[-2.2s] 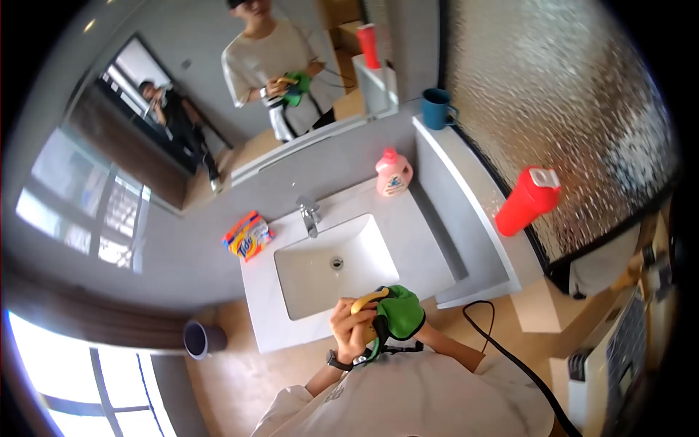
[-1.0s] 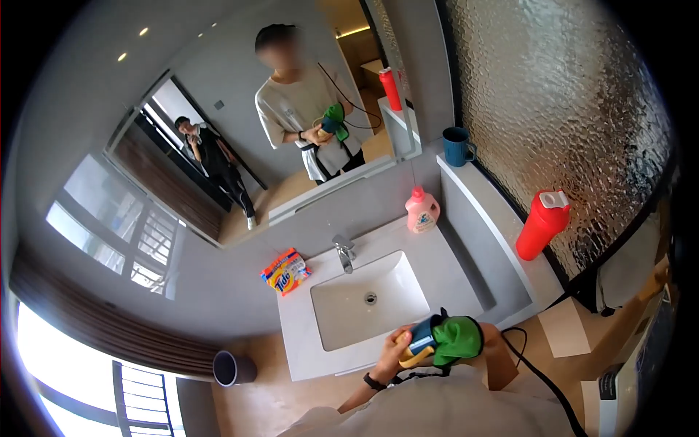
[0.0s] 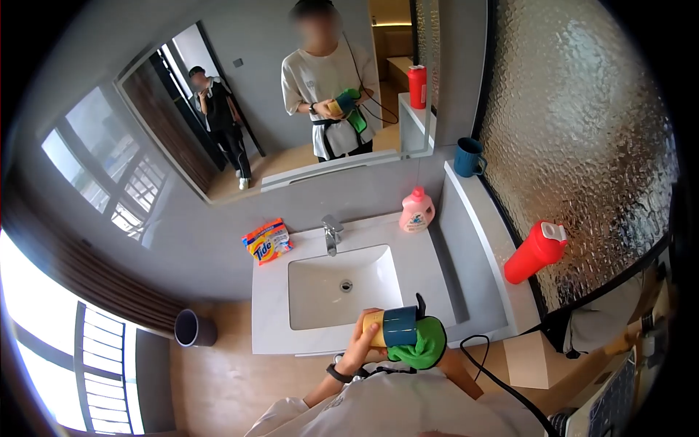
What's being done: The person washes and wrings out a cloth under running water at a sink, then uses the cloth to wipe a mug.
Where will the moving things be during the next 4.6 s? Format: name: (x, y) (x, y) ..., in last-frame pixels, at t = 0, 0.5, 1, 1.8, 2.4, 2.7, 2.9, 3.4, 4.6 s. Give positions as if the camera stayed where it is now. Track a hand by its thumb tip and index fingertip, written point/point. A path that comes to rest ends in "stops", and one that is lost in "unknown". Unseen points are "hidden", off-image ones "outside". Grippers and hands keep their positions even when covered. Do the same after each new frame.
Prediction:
teal and yellow mug: (391, 328) (417, 325) (412, 327) (364, 307) (311, 305) (333, 291) (369, 296) (413, 296) (317, 291)
green cloth with black trim: (423, 344) (451, 326) (439, 339) (388, 320) (337, 318) (371, 297) (406, 312) (440, 320) (385, 317)
left hand: (368, 325)/(382, 314) (389, 331)/(402, 319) (392, 333)/(403, 322) (315, 375)/(314, 377) (283, 305)/(303, 303) (329, 311)/(316, 283) (355, 326)/(339, 275) (402, 319)/(393, 276) (301, 288)/(318, 298)
right hand: (412, 334)/(413, 322) (439, 318)/(440, 315) (426, 338)/(422, 325) (373, 319)/(370, 308) (318, 317)/(315, 306) (355, 297)/(361, 285) (381, 320)/(382, 301) (412, 321)/(419, 302) (380, 300)/(373, 294)

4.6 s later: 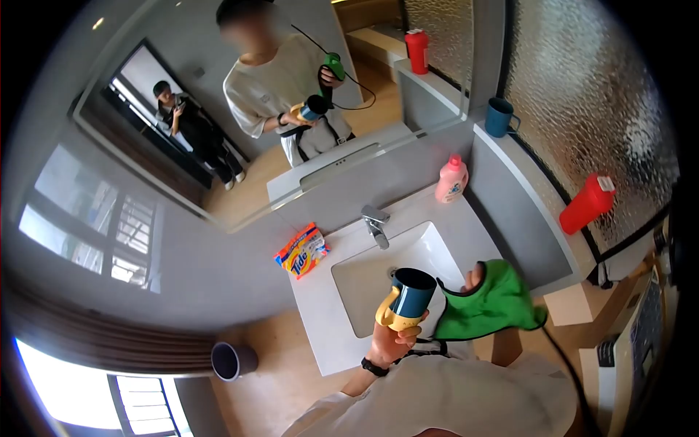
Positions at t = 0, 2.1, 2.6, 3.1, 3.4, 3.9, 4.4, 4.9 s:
teal and yellow mug: (408, 298) (406, 280) (415, 276) (426, 283) (417, 273) (421, 272) (421, 267) (410, 271)
green cloth with black trim: (491, 303) (468, 264) (442, 286) (446, 258) (436, 265) (456, 280) (454, 291) (506, 224)
left hand: (387, 300)/(414, 305) (386, 284)/(410, 277) (416, 289)/(396, 274) (406, 276)/(416, 262) (429, 283)/(395, 256) (430, 288)/(388, 247) (432, 291)/(387, 247) (416, 289)/(380, 246)
right hand: (483, 287)/(470, 282) (480, 248)/(462, 246) (422, 294)/(425, 277) (428, 277)/(427, 253) (416, 281)/(421, 234) (421, 269)/(427, 236) (450, 258)/(456, 231) (505, 188)/(496, 187)

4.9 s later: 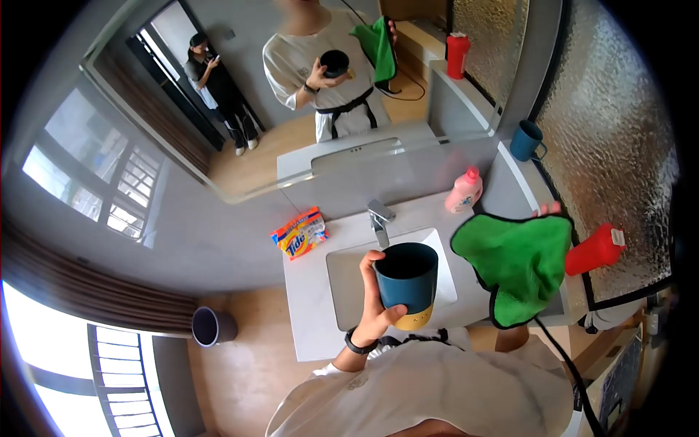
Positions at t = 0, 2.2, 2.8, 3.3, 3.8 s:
teal and yellow mug: (407, 284) hidden (431, 354) (411, 338) (426, 355)
green cloth with black trim: (517, 262) hidden (420, 300) (423, 307) (441, 328)

